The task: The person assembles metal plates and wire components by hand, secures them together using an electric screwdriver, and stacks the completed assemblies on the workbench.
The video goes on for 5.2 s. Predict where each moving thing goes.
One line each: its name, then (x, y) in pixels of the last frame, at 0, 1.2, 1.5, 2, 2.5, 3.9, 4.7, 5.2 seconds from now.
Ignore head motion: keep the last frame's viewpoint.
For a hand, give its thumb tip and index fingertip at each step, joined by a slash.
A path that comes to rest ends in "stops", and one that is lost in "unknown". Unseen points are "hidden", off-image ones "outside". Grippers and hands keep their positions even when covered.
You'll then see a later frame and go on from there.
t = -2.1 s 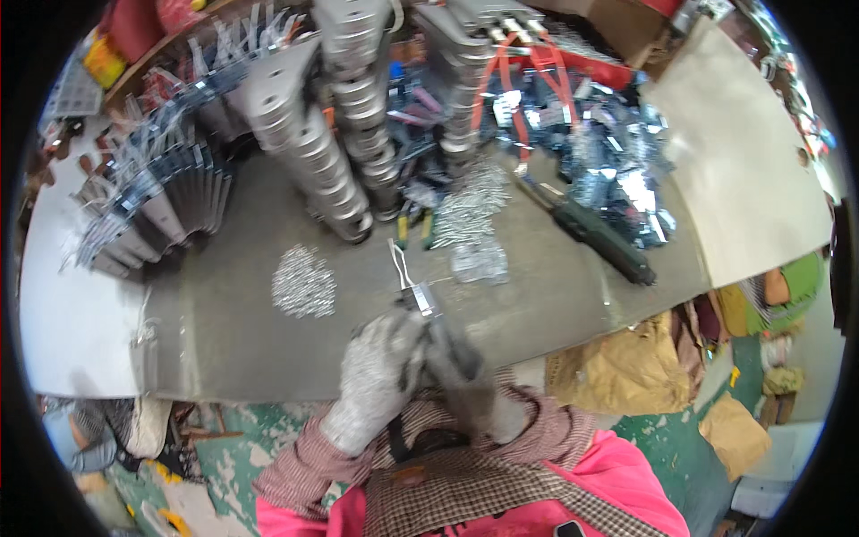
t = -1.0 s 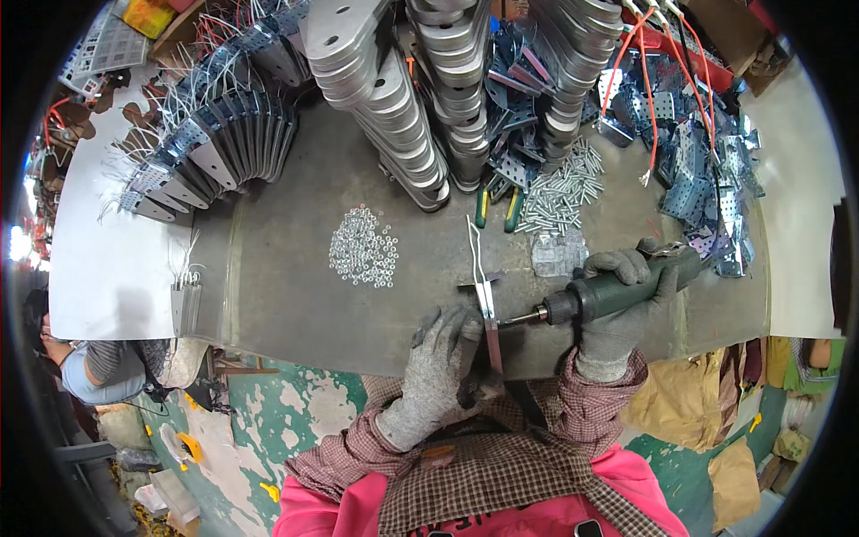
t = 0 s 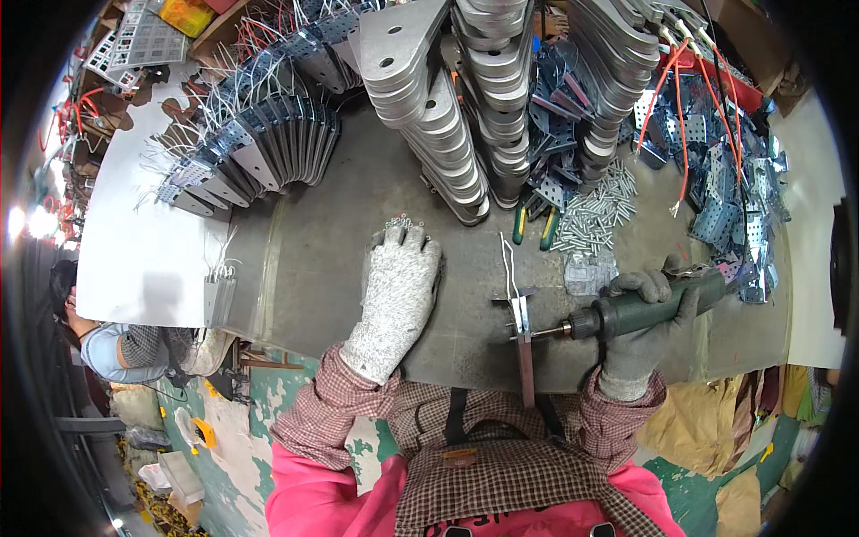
dark green electric screwdriver: (647, 306) (643, 305) (639, 306) (643, 302) (642, 300) (633, 291) (641, 297) (719, 285)
wired metal plate with brackets: (523, 346) (524, 347) (516, 348) (513, 348) (509, 334) (513, 314) (519, 340) (496, 349)
left hand: (431, 264)/(427, 246) (505, 367)/(514, 339) (508, 365)/(513, 333) (498, 357)/(489, 326) (489, 359)/(490, 337) (503, 350)/(496, 331) (504, 348)/(519, 332) (485, 353)/(501, 321)
right hand: (696, 290)/(677, 253) (691, 285)/(673, 274) (696, 287)/(675, 273) (681, 282)/(662, 260) (684, 280)/(665, 253) (680, 267)/(657, 244) (684, 282)/(665, 278) (695, 322)/(699, 253)

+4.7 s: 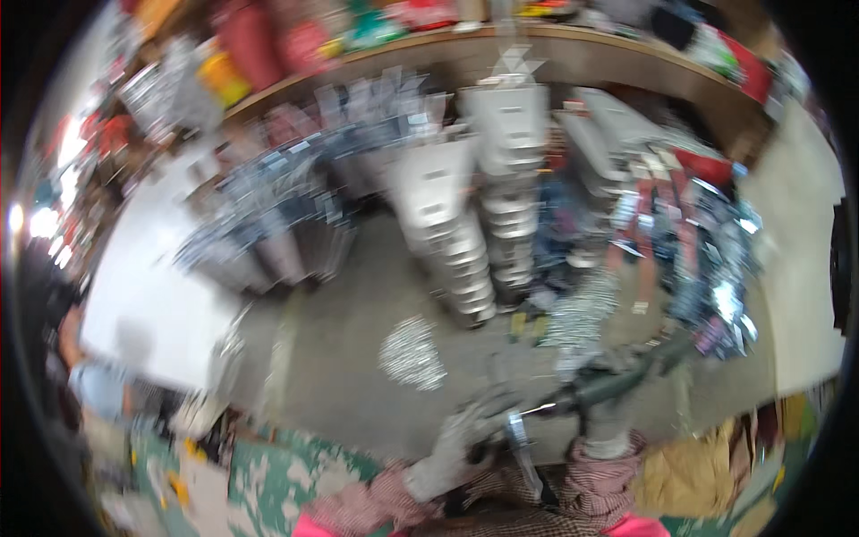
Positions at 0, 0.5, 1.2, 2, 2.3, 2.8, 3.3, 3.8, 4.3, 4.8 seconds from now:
dark green electric screwdriver: (620, 376) (691, 354) (699, 362) stops
wired metal plate with brackets: (514, 423) (493, 432) (337, 277) hidden hidden hidden hidden hidden hidden hidden
triangular metal plate with white wires: hidden hidden hidden (222, 364) (243, 367) (530, 428) (534, 411) (543, 401) stops
bluish perforated metal bracket: hidden hidden hidden (627, 357) (629, 383) (600, 434) (559, 405) (570, 395) (567, 401) (577, 387)
left hand: (501, 431)/(513, 416) (483, 436)/(498, 408) (359, 323)/(326, 303) (240, 353)/(209, 351) (274, 365)/(243, 342) (537, 437)/(557, 384) (542, 436)/(551, 367) (550, 432)/(552, 364) (553, 431)/(553, 363) (559, 426)/(567, 359)
right hand: (659, 356)/(640, 356) (667, 387)/(669, 330) (711, 258)/(714, 234) (650, 356)/(650, 352) (647, 373)/(650, 364) (623, 414)/(621, 403) (576, 410)/(573, 385) (599, 328)/(598, 309) (571, 388)/(568, 373) (605, 300)/(604, 271)

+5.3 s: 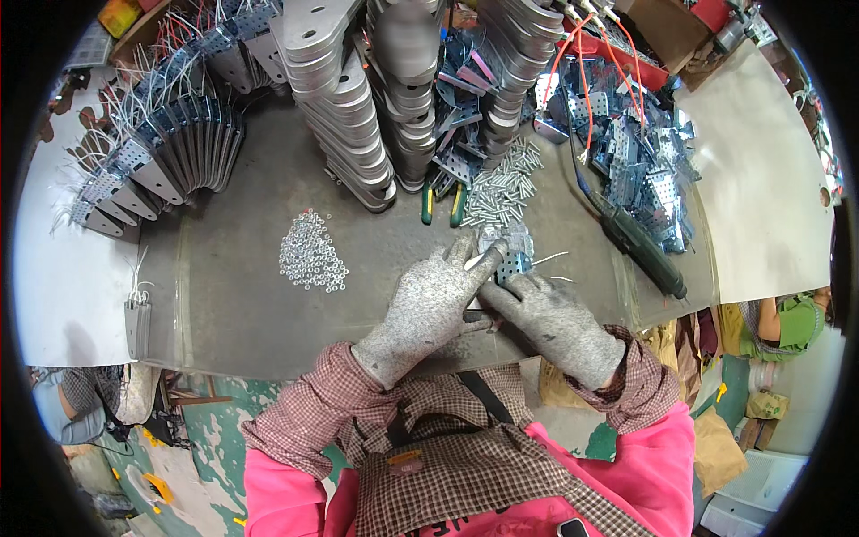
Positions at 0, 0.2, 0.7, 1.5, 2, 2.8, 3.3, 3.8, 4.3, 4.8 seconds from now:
dark green electric screwdriver: (642, 250) (642, 250) (642, 250) (642, 250) (642, 250) (642, 250) (642, 250) (642, 250) (629, 232) (575, 264)
triangular metal plate with white wires: (478, 295) (482, 292) (480, 291) (581, 290) (580, 282) (490, 333) (458, 338) (444, 311) (444, 323) (442, 329)
bluish perforated metal bracket: (511, 263) (514, 258) (512, 266) (590, 268) (593, 262) (485, 270) (452, 280) (452, 283) (437, 296) (435, 299)
bluish perforated metal bracket: hidden hidden hidden hidden hidden (455, 309) (436, 302) (434, 282) (420, 289) (423, 289)
left hand: (490, 320)/(500, 245) (492, 319)/(498, 247) (485, 321)/(499, 244) (548, 106)/(544, 105) (561, 173)/(594, 140) (442, 308)/(427, 288) (418, 308)/(403, 280) (434, 341)/(439, 296) (456, 377)/(423, 305) (454, 381)/(417, 307)
right hand: (513, 316)/(485, 289) (511, 312)/(495, 296) (508, 313)/(501, 299) (576, 299)/(595, 268) (560, 300)/(579, 273) (501, 326)/(489, 273) (463, 347)/(451, 287) (455, 343)/(460, 294) (645, 266)/(656, 234) (627, 248)/(608, 217)

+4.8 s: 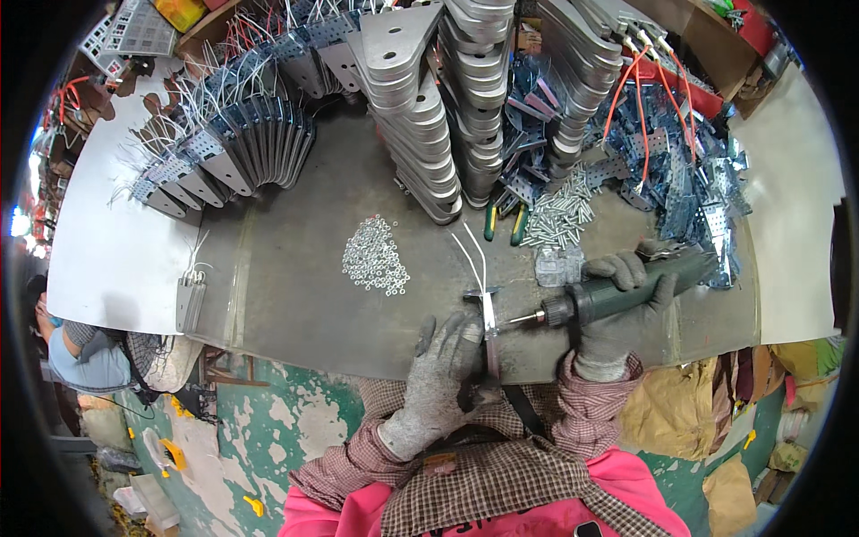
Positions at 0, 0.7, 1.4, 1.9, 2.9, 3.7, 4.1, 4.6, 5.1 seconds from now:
dark green electric screwdriver: (624, 291) (610, 296) (604, 291) (602, 292) (604, 296) (611, 291) (601, 284) stops
triangular metal plate with white wires: (491, 342) (490, 345) (491, 348) (492, 347) (491, 345) (480, 309) stops
bluish perforated metal bracket: (489, 313) (488, 318) (488, 313) (491, 315) (491, 313) (494, 342) (494, 338) (495, 337) (499, 343)
bluish perforated metal bracket: (478, 302) (477, 308) (477, 309) (479, 310) (481, 308) (485, 349) stops
left hand: (495, 394)/(470, 318) (486, 401)/(472, 332) (407, 290)/(406, 274) (486, 353)/(478, 335) (484, 360)/(481, 332) (467, 385)/(482, 361) (490, 371)/(486, 306) (388, 234)/(387, 214) (472, 355)/(472, 333)
right hand: (674, 279)/(659, 247) (655, 276)/(637, 246) (647, 269)/(627, 234) (649, 270)/(631, 255) (653, 277)/(634, 263) (662, 272)/(642, 248) (641, 263)/(619, 234) (641, 258)/(617, 234) (643, 262)/(621, 247)

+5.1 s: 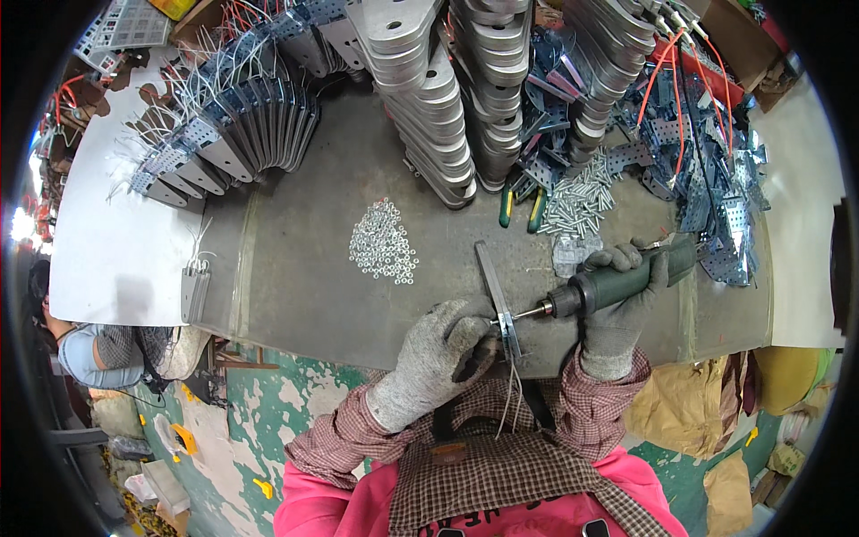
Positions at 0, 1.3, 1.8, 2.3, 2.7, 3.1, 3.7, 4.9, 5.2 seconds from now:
dark green electric screwdriver: (617, 279) (687, 264) (698, 274) (708, 284) (716, 292) stops
triangular metal plate with white wires: (498, 298) (512, 304) (382, 234) (331, 127) stops
triangular metal plate with white wires: hidden hidden hidden hidden (194, 298) (355, 302) (533, 312) (547, 300) (544, 298)
bluish perforated metal bracket: (514, 336) (537, 306) hidden hidden hidden hidden hidden hidden hidden
bluish perforated metal bracket: (505, 338) (534, 289) (407, 209) (333, 103) (336, 96) stops
bluish perforated metal bracket: hidden hidden hidden hidden hidden hidden (562, 313) (576, 295) (572, 292)
left hand: (486, 347)/(486, 324) (489, 335)/(523, 299) (407, 265)/(391, 216) (347, 157)/(330, 142) (211, 283)/(183, 282) (381, 320)/(342, 255) (536, 360)/(541, 252) (550, 332)/(555, 254) (548, 331)/(552, 253)
right hand: (664, 256)/(643, 238) (686, 293)/(709, 243) (633, 173)/(624, 144) (664, 227)/(659, 199) (634, 293)/(639, 275) (640, 307)/(642, 286) (582, 356)/(577, 339) (604, 206)/(601, 175) (609, 209)/(617, 175)

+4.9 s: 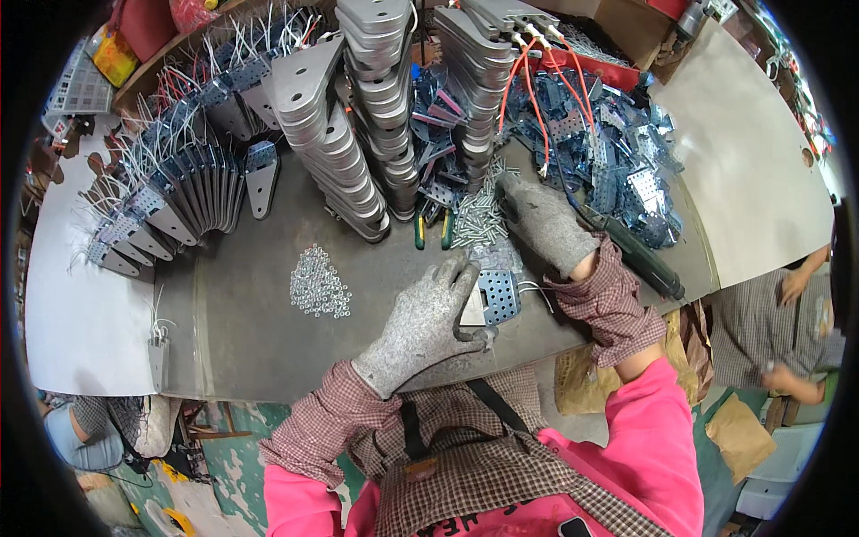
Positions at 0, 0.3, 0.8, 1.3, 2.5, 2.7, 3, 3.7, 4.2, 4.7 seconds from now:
triangular metal plate with white wires: (472, 306) (470, 305) (470, 307) (474, 306) (463, 308) (490, 329) (555, 285) (562, 277) (500, 344) (462, 349)
bluish perforated metal bracket: (498, 295) (495, 294) (496, 292) (497, 293) (485, 283) (492, 293) (551, 259) (569, 255) (490, 283) (475, 295)
bluish perforated metal bracket: hidden hidden hidden hidden hidden hidden hidden (473, 327) (472, 325) (438, 312)
left hand: (484, 334)/(470, 264) (482, 335)/(467, 264) (481, 337)/(467, 265) (484, 337)/(467, 262) (469, 332)/(457, 264) (495, 327)/(484, 272) (542, 152)/(525, 142) (465, 343)/(472, 307) (457, 323)/(446, 302) (425, 321)/(414, 293)
right hand: (509, 211)/(501, 185) (513, 213)/(514, 181) (508, 224)/(505, 213) (512, 241)/(505, 226) (498, 336)/(484, 312) (509, 335)/(509, 299) (543, 304)/(560, 275) (555, 296)/(565, 267) (505, 328)/(498, 289) (468, 352)/(451, 304)

